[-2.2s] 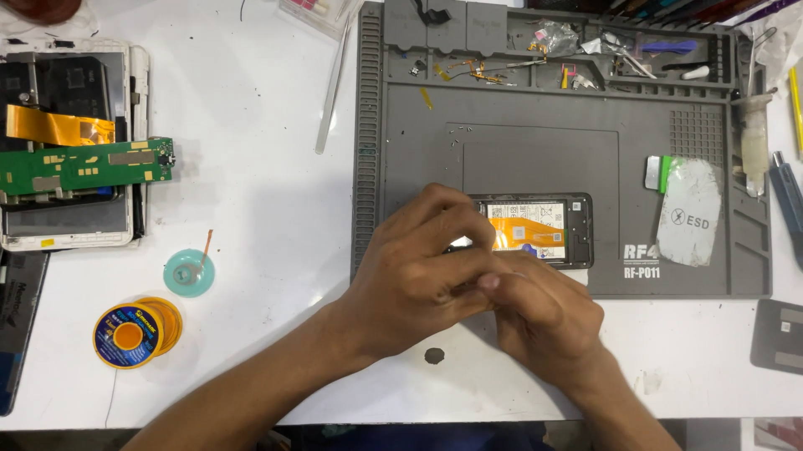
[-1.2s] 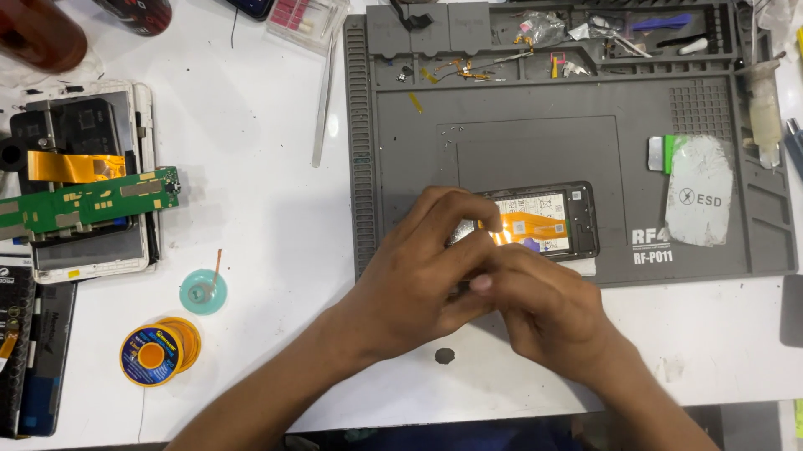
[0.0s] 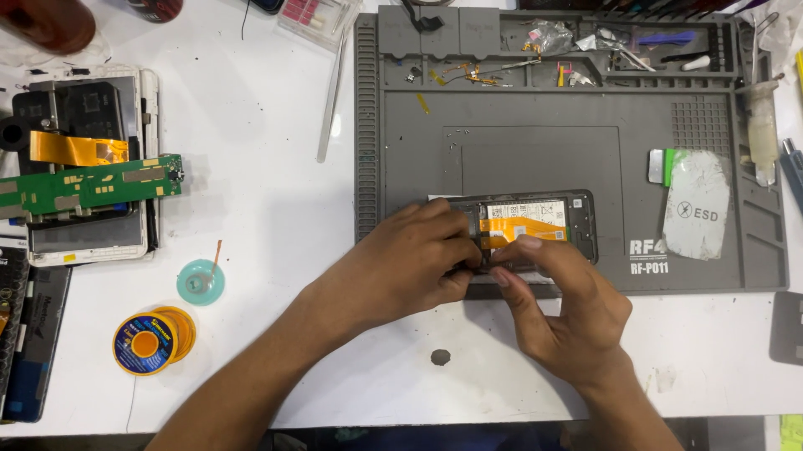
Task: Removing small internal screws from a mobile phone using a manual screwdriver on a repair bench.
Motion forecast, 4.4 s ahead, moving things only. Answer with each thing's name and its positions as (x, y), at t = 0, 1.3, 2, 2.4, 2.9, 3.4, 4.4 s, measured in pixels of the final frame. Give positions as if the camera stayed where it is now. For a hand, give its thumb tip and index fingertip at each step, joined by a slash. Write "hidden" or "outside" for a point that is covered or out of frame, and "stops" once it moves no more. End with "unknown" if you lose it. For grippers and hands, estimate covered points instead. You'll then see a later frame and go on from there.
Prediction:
gray precision screwdriver: (508, 252) (503, 257) hidden hidden hidden (452, 268) (463, 267)
left hand: (466, 272)/(470, 265) (444, 134)/(451, 132) (469, 273)/(478, 253) (477, 263)/(461, 256) (483, 268)/(451, 267) (337, 148)/(341, 137) (316, 108)/(290, 77)
right hand: (502, 270)/(529, 247) (478, 265)/(523, 227) (484, 263)/(480, 253) (466, 269)/(479, 252) (488, 263)/(460, 261) (482, 277)/(460, 275) (465, 277)/(476, 264)

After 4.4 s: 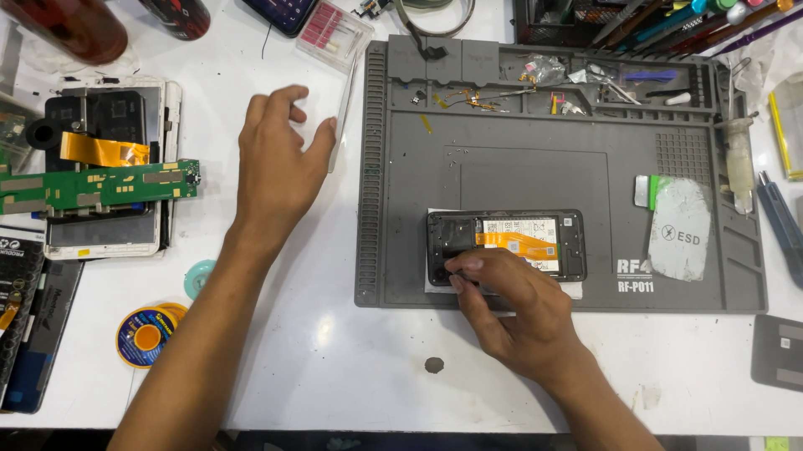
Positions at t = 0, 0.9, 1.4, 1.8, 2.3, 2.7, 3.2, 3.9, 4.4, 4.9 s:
gray precision screwdriver: (459, 271) (465, 271) (467, 269) (467, 264) (460, 262) (460, 265) (462, 266) (488, 257) (610, 243) (582, 238)
left hand: (329, 121)/(306, 92) (343, 27)/(264, 4) (338, 21)/outside (366, 24)/outside (354, 25)/outside (352, 28)/outside (381, 36)/(349, 26) (450, 276)/(441, 274) (440, 259)/(434, 269) (447, 193)/(455, 204)
right hand: (461, 281)/(472, 268) (464, 281)/(477, 268) (465, 280)/(478, 265) (450, 290)/(481, 273) (471, 282)/(467, 268) (458, 277)/(470, 267) (454, 286)/(473, 263) (490, 271)/(504, 249) (614, 244)/(691, 201) (583, 242)/(645, 194)

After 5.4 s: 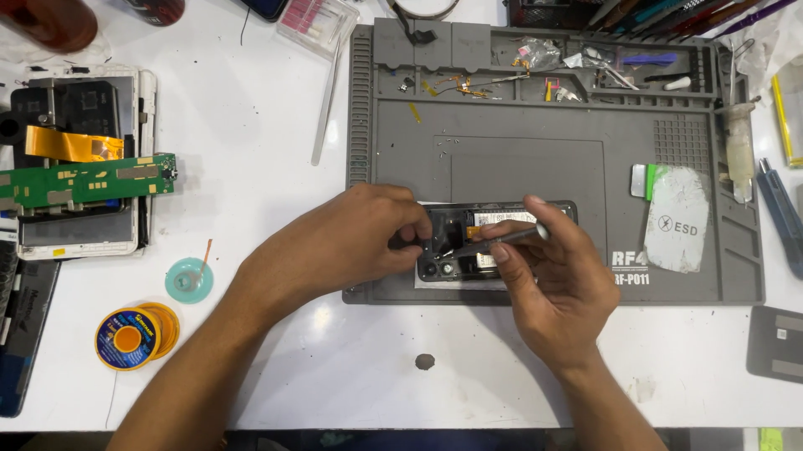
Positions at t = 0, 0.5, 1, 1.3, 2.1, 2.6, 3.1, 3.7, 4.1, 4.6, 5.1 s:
gray precision screwdriver: (494, 242) (602, 216) (492, 244) (452, 238) (428, 240) (413, 250) (401, 262) (429, 238) (413, 245) (463, 269) (453, 266)
left hand: (413, 253)/(415, 255) (450, 145)/(436, 157) (406, 225)/(440, 214) (397, 249)/(432, 241) (436, 249)/(426, 246) (438, 258)/(434, 253) (435, 253)/(432, 253) (440, 246)/(415, 244) (421, 256)/(414, 255) (417, 244)/(409, 250) (437, 173)/(451, 162)
right hand: (500, 251)/(534, 204) (601, 217)/(674, 187) (494, 249)/(534, 211) (459, 241)/(472, 212) (440, 244)/(436, 227) (451, 249)/(424, 233) (454, 248)/(410, 245) (435, 243)/(431, 218) (437, 260)/(421, 238) (460, 278)/(493, 233) (449, 278)/(468, 239)

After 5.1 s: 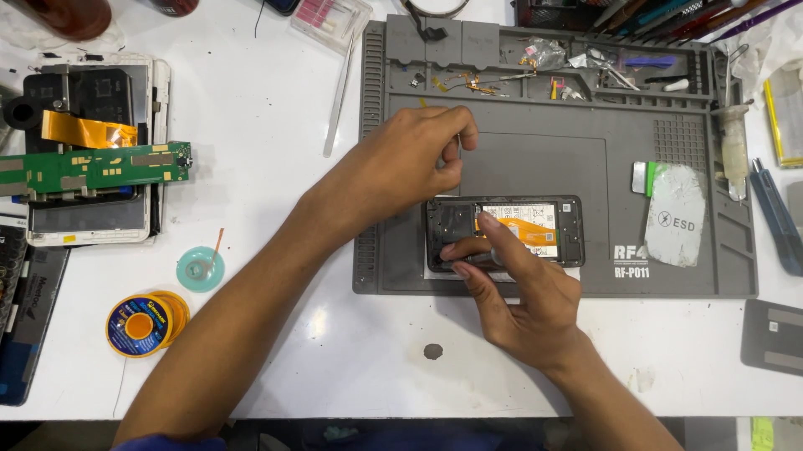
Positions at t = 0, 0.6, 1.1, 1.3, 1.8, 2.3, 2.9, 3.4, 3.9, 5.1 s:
opened black smartphone with orange flex cable: (504, 233) (504, 233) (497, 217) (463, 190) (501, 225) (499, 221) (498, 225) (498, 226) (501, 227) (500, 233)
gray precision screwdriver: (468, 252) (432, 271) (434, 268) (434, 267) (436, 265) (440, 253) (421, 266) (427, 264) hidden (436, 260)
left hand: (448, 165)/(462, 155) (446, 133)/(474, 133) (445, 279)/(454, 269) (458, 279)/(446, 267) (456, 280)/(468, 189) (451, 282)/(467, 187) (454, 280)/(465, 192) (457, 289)/(468, 194) (454, 287)/(470, 194) (453, 285)/(473, 200)
right hand: (462, 264)/(485, 224) (453, 277)/(437, 285) (453, 274)/(446, 280) (458, 280)/(453, 272) (425, 275)/(444, 272) (453, 269)/(454, 265) (426, 277)/(429, 268) (433, 273)/(442, 265) (425, 269)/(424, 262) (431, 272)/(445, 255)

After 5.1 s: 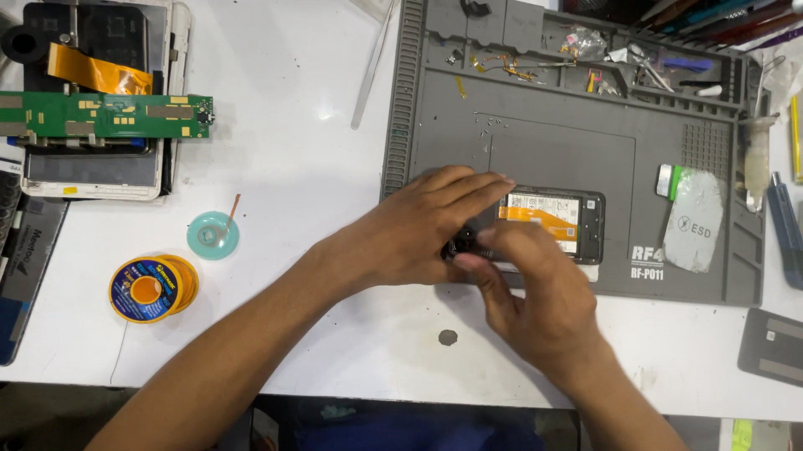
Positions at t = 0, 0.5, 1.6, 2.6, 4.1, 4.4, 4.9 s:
gray precision screwdriver: (478, 242) (471, 242) (475, 250) (700, 188) (685, 185) stops
left hand: (478, 269)/(509, 184) (475, 251)/(458, 260) (447, 261)/(441, 251) (467, 188)/(471, 188) (563, 280)/(585, 198) stops
right hand: (470, 255)/(490, 238) (476, 251)/(481, 231) (479, 262)/(492, 238) (676, 192)/(774, 151) (652, 199)/(698, 160) (664, 190)/(713, 166) (656, 189)/(701, 163)

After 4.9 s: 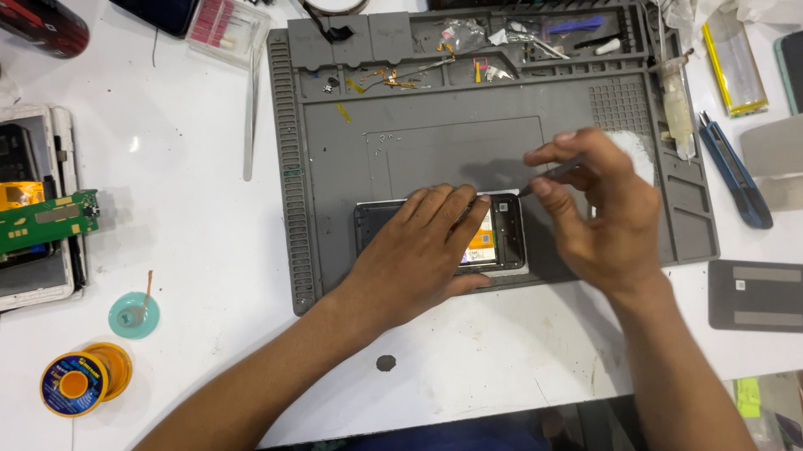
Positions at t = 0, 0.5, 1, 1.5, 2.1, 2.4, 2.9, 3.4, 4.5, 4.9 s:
gray precision screwdriver: (555, 173) (560, 179) (573, 176) (560, 181) (642, 181) (563, 187) (545, 191) (542, 189) (535, 199) (529, 183)
left hand: (488, 284)/(483, 200) (491, 282)/(484, 199) (551, 191)/(537, 190) (512, 206)/(507, 201) (500, 199)/(492, 202) (432, 132)/(443, 135) (363, 116)/(382, 116) (470, 188)/(492, 176) (516, 210)/(510, 205) (517, 206)/(499, 204)
right hand: (534, 180)/(561, 147) (547, 177)/(580, 142) (558, 175)/(587, 134) (553, 181)/(593, 131) (605, 180)/(741, 124) (537, 199)/(604, 145) (517, 194)/(557, 167) (511, 189)/(551, 164) (523, 198)/(546, 168) (523, 187)/(555, 160)

